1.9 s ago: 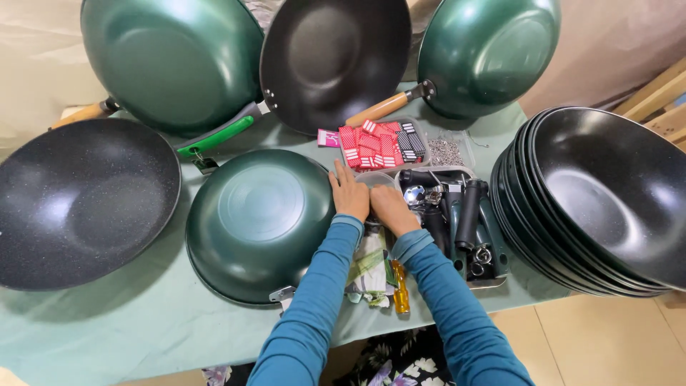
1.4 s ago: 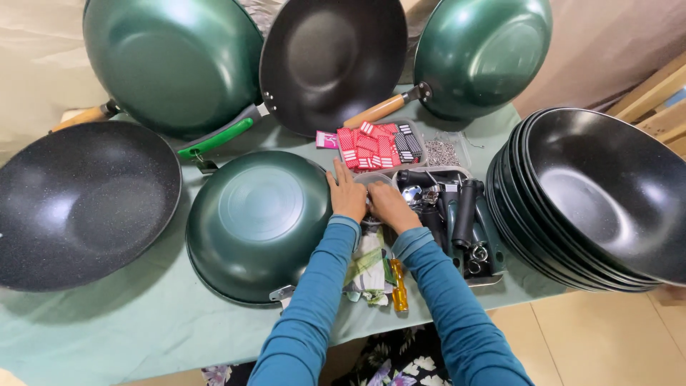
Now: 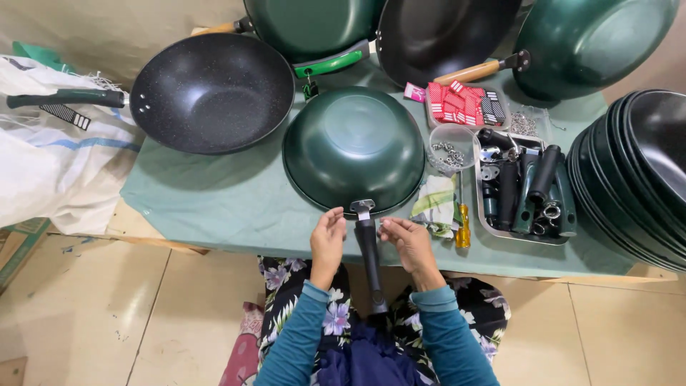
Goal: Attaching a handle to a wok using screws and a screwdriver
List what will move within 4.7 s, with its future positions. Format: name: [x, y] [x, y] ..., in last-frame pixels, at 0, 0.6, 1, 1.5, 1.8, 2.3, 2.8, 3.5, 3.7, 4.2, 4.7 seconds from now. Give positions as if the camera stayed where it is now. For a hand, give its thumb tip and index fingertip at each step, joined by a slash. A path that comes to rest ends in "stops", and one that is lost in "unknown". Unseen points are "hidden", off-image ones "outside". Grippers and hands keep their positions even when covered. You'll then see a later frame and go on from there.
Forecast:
small silver screw: [383, 222] [387, 228] [397, 226] [403, 220] [399, 219] [392, 211] [384, 206] hidden hidden hidden hidden
left hand: [341, 221]/[341, 210] [347, 216]/[348, 214] [360, 194]/[355, 204] [366, 188]/[364, 200] [361, 189]/[363, 203] [359, 184]/[364, 201] [361, 181]/[369, 201] [349, 195]/[356, 218] [353, 192]/[359, 216] [353, 193]/[362, 208] [354, 193]/[361, 210]
right hand: [384, 222]/[383, 218] [391, 228]/[385, 225] [402, 226]/[395, 220] [410, 221]/[403, 213] [404, 222]/[397, 214] [396, 210]/[387, 206] [386, 207]/[383, 203] [380, 213]/[382, 209] [377, 210]/[380, 207] [365, 204]/[368, 197] [366, 205]/[367, 198]

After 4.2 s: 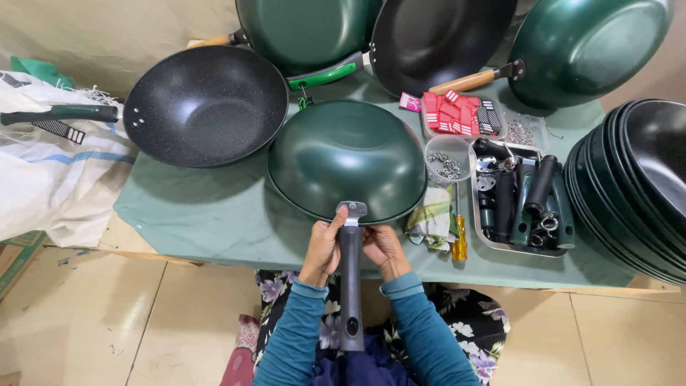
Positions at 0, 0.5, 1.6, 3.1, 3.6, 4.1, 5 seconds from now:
green wok with black handle: [347, 163] [348, 163] [348, 165] [349, 167] [347, 167] [347, 163] [350, 149]
small silver nut: hidden hidden hidden hidden hidden [360, 213] [368, 189]
left hand: [345, 208]/[355, 223] [347, 208]/[354, 225] [345, 216]/[351, 236] [349, 224]/[352, 241] [349, 221]/[351, 241] [347, 215]/[351, 235] [352, 190]/[356, 213]
right hand: [360, 216]/[362, 209] [360, 217]/[362, 210] [378, 237]/[379, 240] [364, 227]/[362, 223] [363, 229]/[359, 223] [367, 218]/[363, 213] [372, 192]/[370, 192]

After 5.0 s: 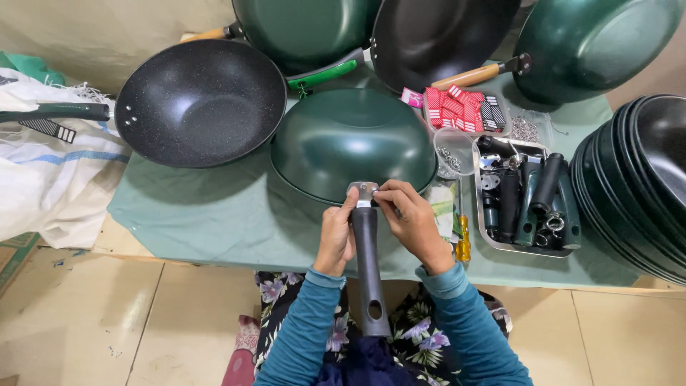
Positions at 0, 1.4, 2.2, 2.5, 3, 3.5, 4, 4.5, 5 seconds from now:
green wok with black handle: [354, 148] [353, 148] [353, 149] [351, 149] [352, 151] [351, 153] [348, 161] stops
left hand: [356, 191]/[360, 214] [353, 191]/[357, 213] [353, 194]/[358, 216] [351, 194]/[355, 215] [353, 193]/[357, 216] [351, 198]/[354, 220] [353, 206]/[352, 229] [346, 230]/[338, 235] [341, 236]/[326, 221]
right hand: [378, 195]/[376, 195] [373, 195]/[376, 192] [402, 205]/[386, 208] [402, 209]/[379, 208] [376, 202]/[375, 199] [368, 204]/[376, 209] [365, 218]/[372, 222] [368, 225]/[375, 228] [374, 222]/[383, 221]

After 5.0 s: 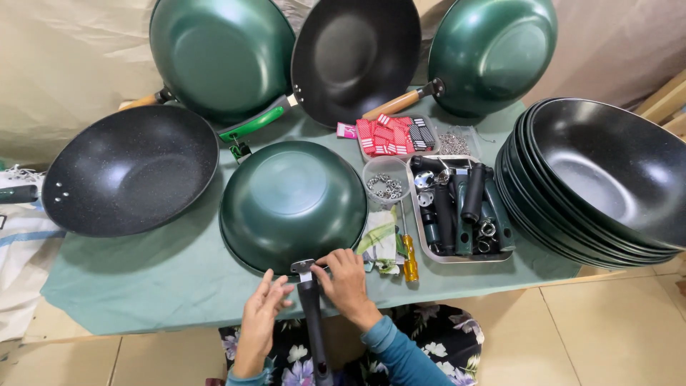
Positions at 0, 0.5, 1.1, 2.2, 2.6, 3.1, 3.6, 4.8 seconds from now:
small silver screw: hidden hidden hidden hidden [347, 225] [327, 267] [335, 284] hidden
left hand: [279, 287]/[268, 272] [369, 200]/[376, 198] [375, 177]/[376, 179] [381, 172]/[377, 170] [343, 242]/[340, 237] [277, 289]/[280, 285] [285, 290]/[288, 288] [283, 282]/[276, 283]
right hand: [311, 267]/[320, 265] [388, 189]/[388, 188] [389, 187]/[390, 190] [393, 169]/[395, 168] [350, 225]/[346, 219] [329, 258]/[326, 251] [336, 272]/[334, 267] [306, 266]/[303, 265]

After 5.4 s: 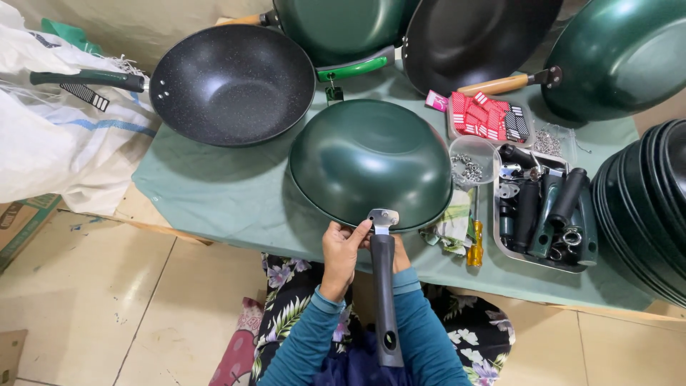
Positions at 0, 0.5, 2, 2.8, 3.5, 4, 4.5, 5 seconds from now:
right hand: [413, 268]/[411, 260] [388, 207]/[388, 198] [384, 221]/[383, 210] [392, 224]/[387, 218] [386, 222]/[379, 216] [418, 243]/[422, 220] [444, 245]/[457, 220] [378, 223]/[377, 215]

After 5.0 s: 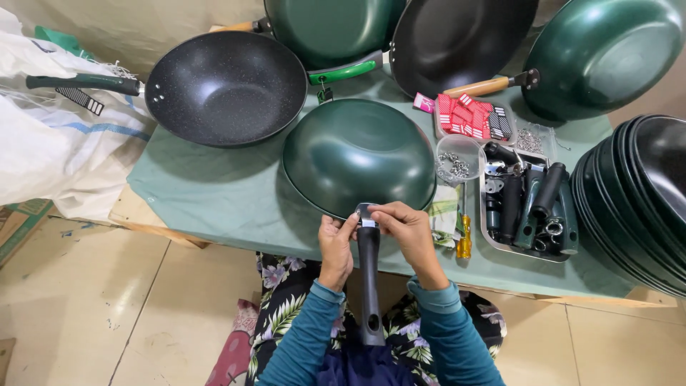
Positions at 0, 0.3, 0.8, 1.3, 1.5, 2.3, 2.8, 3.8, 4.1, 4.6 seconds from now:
left hand: [358, 214]/[345, 210] [359, 206]/[345, 202] [364, 197]/[351, 196] [366, 195]/[352, 194] [366, 194]/[352, 194] [367, 195]/[355, 192] [364, 195]/[354, 193] stops
right hand: [372, 215]/[371, 207] [374, 202]/[363, 197] [372, 197]/[371, 193] [371, 193]/[374, 192] [364, 192]/[366, 191] [365, 195]/[367, 196] [363, 194]/[366, 188] [398, 190]/[370, 189] [398, 188]/[370, 189] [366, 191]/[366, 192]

